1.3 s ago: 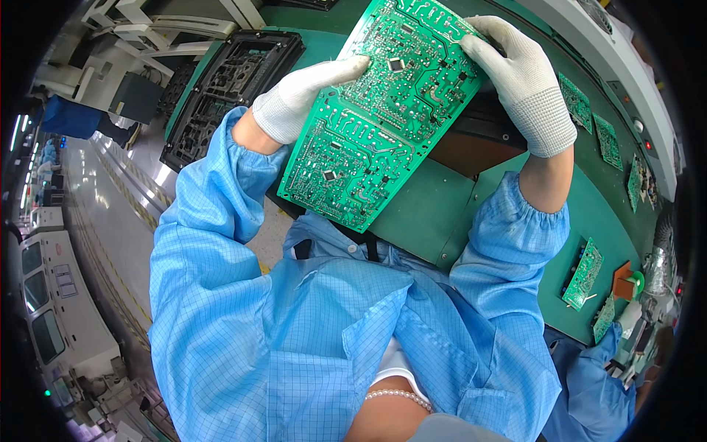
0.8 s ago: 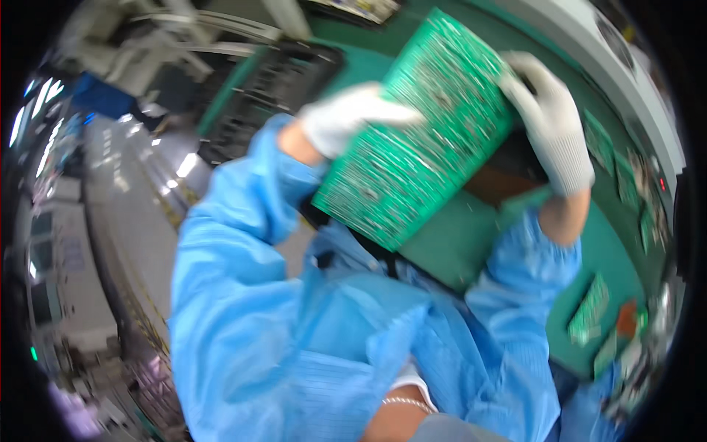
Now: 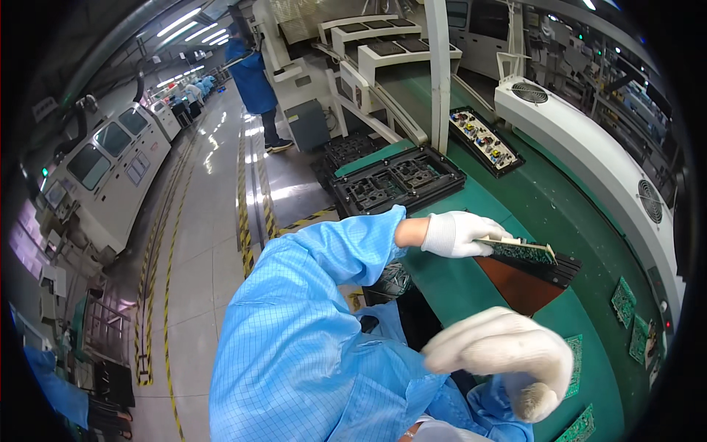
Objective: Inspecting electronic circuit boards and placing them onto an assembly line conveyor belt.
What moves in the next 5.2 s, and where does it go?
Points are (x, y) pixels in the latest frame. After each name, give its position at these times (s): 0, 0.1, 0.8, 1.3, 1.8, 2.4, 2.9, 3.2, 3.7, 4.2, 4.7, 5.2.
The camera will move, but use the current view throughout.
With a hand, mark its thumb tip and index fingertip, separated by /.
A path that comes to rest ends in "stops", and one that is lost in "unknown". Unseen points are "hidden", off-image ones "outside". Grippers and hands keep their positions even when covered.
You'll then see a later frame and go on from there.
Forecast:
large green circuit board panel: (517, 251) (523, 254) (497, 226) (508, 201) (508, 179) (525, 183) (529, 230) (532, 227) (503, 244) (485, 181) (466, 187) (442, 163)
left hand: (488, 254)/(511, 241) (489, 256)/(514, 244) (487, 234)/(500, 217) (504, 206)/(510, 192) (497, 181)/(503, 172) (508, 174)/(514, 171) (506, 222)/(516, 221) (513, 225)/(520, 225) (466, 240)/(487, 227) (471, 160)/(485, 152) (460, 172)/(469, 166) (428, 141)/(433, 134)
right hand: (524, 421)/(456, 356) outside/(413, 396) outside outside outside (526, 346)/(484, 371) (403, 294)/(388, 338) (423, 290)/(403, 325) (436, 303)/(437, 311) (537, 179)/(544, 170) (506, 170)/(513, 174) (556, 159)/(556, 165)

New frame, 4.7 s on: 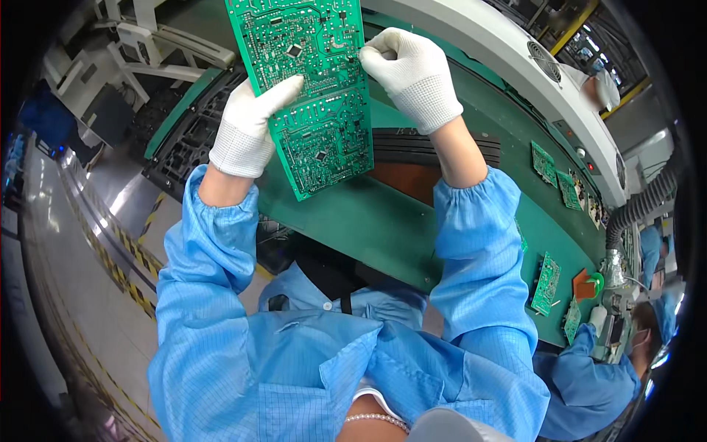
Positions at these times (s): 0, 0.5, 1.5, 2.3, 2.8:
large green circuit board panel: (309, 94) (261, 77) (357, 86) (410, 109) (482, 133)
left hand: (294, 78)/(304, 64) (231, 55)/(235, 44) (304, 57)/(308, 41) (353, 189)/(357, 179) (329, 191)/(325, 157)
right hand: (364, 53)/(373, 55) (460, 27)/(456, 34) (404, 58)/(416, 62) (428, 101)/(439, 85) (547, 154)/(550, 133)

